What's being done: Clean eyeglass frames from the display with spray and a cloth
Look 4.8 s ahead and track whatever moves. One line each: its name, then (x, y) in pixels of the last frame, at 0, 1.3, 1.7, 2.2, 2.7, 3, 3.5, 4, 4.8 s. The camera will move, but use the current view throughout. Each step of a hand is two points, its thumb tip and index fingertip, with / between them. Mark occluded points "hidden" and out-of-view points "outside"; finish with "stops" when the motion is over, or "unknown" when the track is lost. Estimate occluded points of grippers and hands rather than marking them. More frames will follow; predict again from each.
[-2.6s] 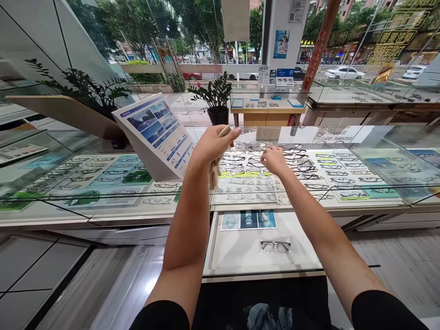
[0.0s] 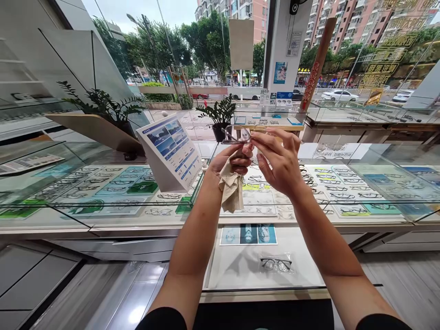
thin metal-framed eyeglasses: (241, 138) (261, 145) (262, 145) (261, 145) (262, 146) (259, 150) (258, 152) (257, 152) (265, 147)
beige cleaning cloth: (232, 186) (235, 174) (232, 175) (234, 177) (234, 177) (232, 177) (230, 177) (225, 179) (231, 140)
left hand: (245, 141)/(246, 148) (261, 147)/(255, 150) (264, 149)/(258, 151) (267, 151)/(255, 151) (263, 151)/(258, 149) (263, 151)/(253, 149) (258, 151)/(251, 150) (245, 146)/(244, 147) (235, 139)/(233, 137)
right hand: (258, 155)/(243, 140) (263, 146)/(263, 148) (265, 146)/(264, 148) (264, 146)/(264, 150) (265, 146)/(266, 151) (262, 150)/(261, 154) (261, 150)/(261, 154) (262, 151)/(263, 155) (267, 146)/(269, 150)

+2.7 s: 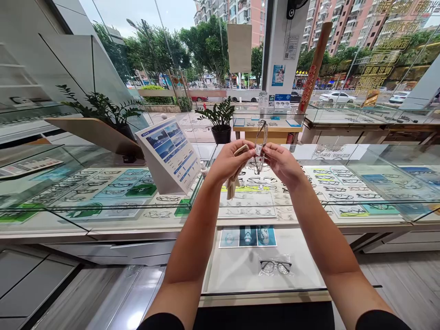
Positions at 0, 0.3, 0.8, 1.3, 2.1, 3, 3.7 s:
thin metal-framed eyeglasses: (260, 148) (257, 152) (256, 154) (255, 154) (263, 149) (285, 137) (291, 132)
beige cleaning cloth: (232, 179) (230, 179) (229, 179) (223, 181) (229, 142) (250, 162) (258, 188)
left hand: (260, 152)/(256, 151) (260, 152)/(251, 151) (256, 153)/(249, 152) (243, 148)/(242, 149) (233, 141)/(232, 139) (257, 163)/(261, 153) (255, 187)/(261, 185)
right hand: (263, 148)/(263, 152) (259, 152)/(259, 156) (259, 152)/(259, 155) (260, 153)/(261, 157) (265, 148)/(267, 152) (286, 133)/(287, 135) (293, 132)/(294, 134)

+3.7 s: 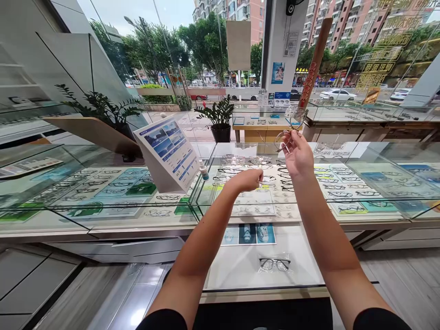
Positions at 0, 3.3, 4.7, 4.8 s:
thin metal-framed eyeglasses: (289, 130) (284, 132) (250, 156) (250, 156)
beige cleaning cloth: (257, 186) (245, 194) stops
small spray bottle: (203, 170) (204, 168) (231, 151) (231, 151)
left hand: (254, 185)/(260, 184) (214, 174)/(207, 170) (240, 137)/(235, 159) (240, 137)/(236, 159)
right hand: (291, 130)/(293, 132) (283, 131)/(285, 133) (246, 155)/(250, 159) (247, 155)/(251, 159)

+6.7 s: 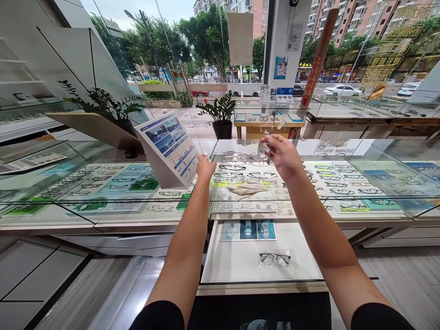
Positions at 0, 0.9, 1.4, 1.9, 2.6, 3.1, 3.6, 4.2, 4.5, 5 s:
beige cleaning cloth: (247, 190) (261, 191) (260, 187) (252, 169) (250, 166) (244, 159) (246, 159) (250, 165) (258, 164) (264, 163)
left hand: (215, 163)/(205, 155) (263, 194)/(266, 189) (265, 183)/(263, 182) (258, 150)/(254, 153) (254, 132)/(250, 140) (237, 126)/(237, 135) (240, 128)/(240, 137) (248, 138)/(245, 146) (253, 139)/(250, 147) (267, 141)/(257, 150)
right hand: (264, 137)/(268, 138) (267, 134)/(270, 136) (270, 133)/(273, 135) (272, 132)/(274, 135) (265, 135)/(268, 138) (263, 137)/(265, 142) (270, 133)/(272, 136) stops

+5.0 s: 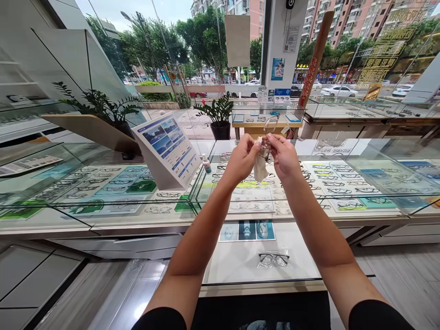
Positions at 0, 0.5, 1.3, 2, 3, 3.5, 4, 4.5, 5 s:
thin metal-framed eyeglasses: (267, 136) (269, 134) (266, 135) (267, 132) (267, 132) (266, 133) (267, 130) (278, 126) (275, 125)
beige cleaning cloth: (260, 162) (263, 163) (260, 162) (262, 154) (261, 157) (262, 160) (263, 155) (255, 154) (250, 154)
left hand: (264, 141)/(254, 150) (274, 144)/(260, 141) (273, 156)/(270, 155) (273, 144)/(271, 141) (272, 146)/(270, 143) (267, 148)/(270, 148) (272, 143)/(269, 139) (246, 128)/(250, 140) unknown
right hand: (266, 133)/(268, 137) (268, 131)/(271, 134) (267, 133)/(267, 138) (268, 133)/(271, 138) (267, 132)/(268, 138) (267, 131)/(269, 138) (267, 129)/(268, 138) (280, 124)/(281, 132) (280, 124)/(281, 131)

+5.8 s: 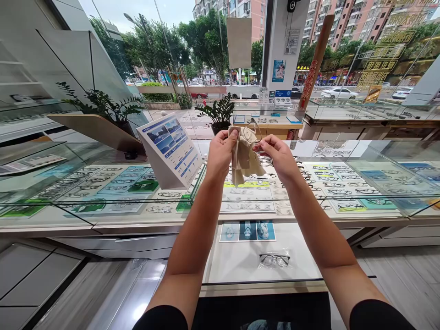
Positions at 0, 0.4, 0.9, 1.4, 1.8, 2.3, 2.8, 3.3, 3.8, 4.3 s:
thin metal-framed eyeglasses: (254, 143) (253, 146) (256, 148) (255, 147) (256, 148) (256, 154) (258, 153) (257, 152) (265, 135) (258, 140)
beige cleaning cloth: (245, 154) (247, 152) (248, 150) (250, 149) (248, 149) (249, 146) (247, 154) (246, 152) (229, 160) (230, 143)
left hand: (239, 126)/(235, 134) (241, 126)/(240, 136) (254, 139)/(253, 138) (253, 134)/(256, 137) (257, 140)/(253, 135) (259, 143)/(255, 139) (249, 135)/(249, 144) (250, 131)/(249, 140) (222, 120)/(225, 130) (262, 153)/(243, 117)
right hand: (258, 140)/(260, 147) (254, 142)/(258, 149) (253, 144)/(254, 146) (254, 144)/(256, 146) (253, 146)/(255, 146) (252, 150)/(252, 149) (255, 151)/(255, 154) (252, 151)/(251, 153) (270, 136)/(271, 143) (266, 142)/(268, 148)

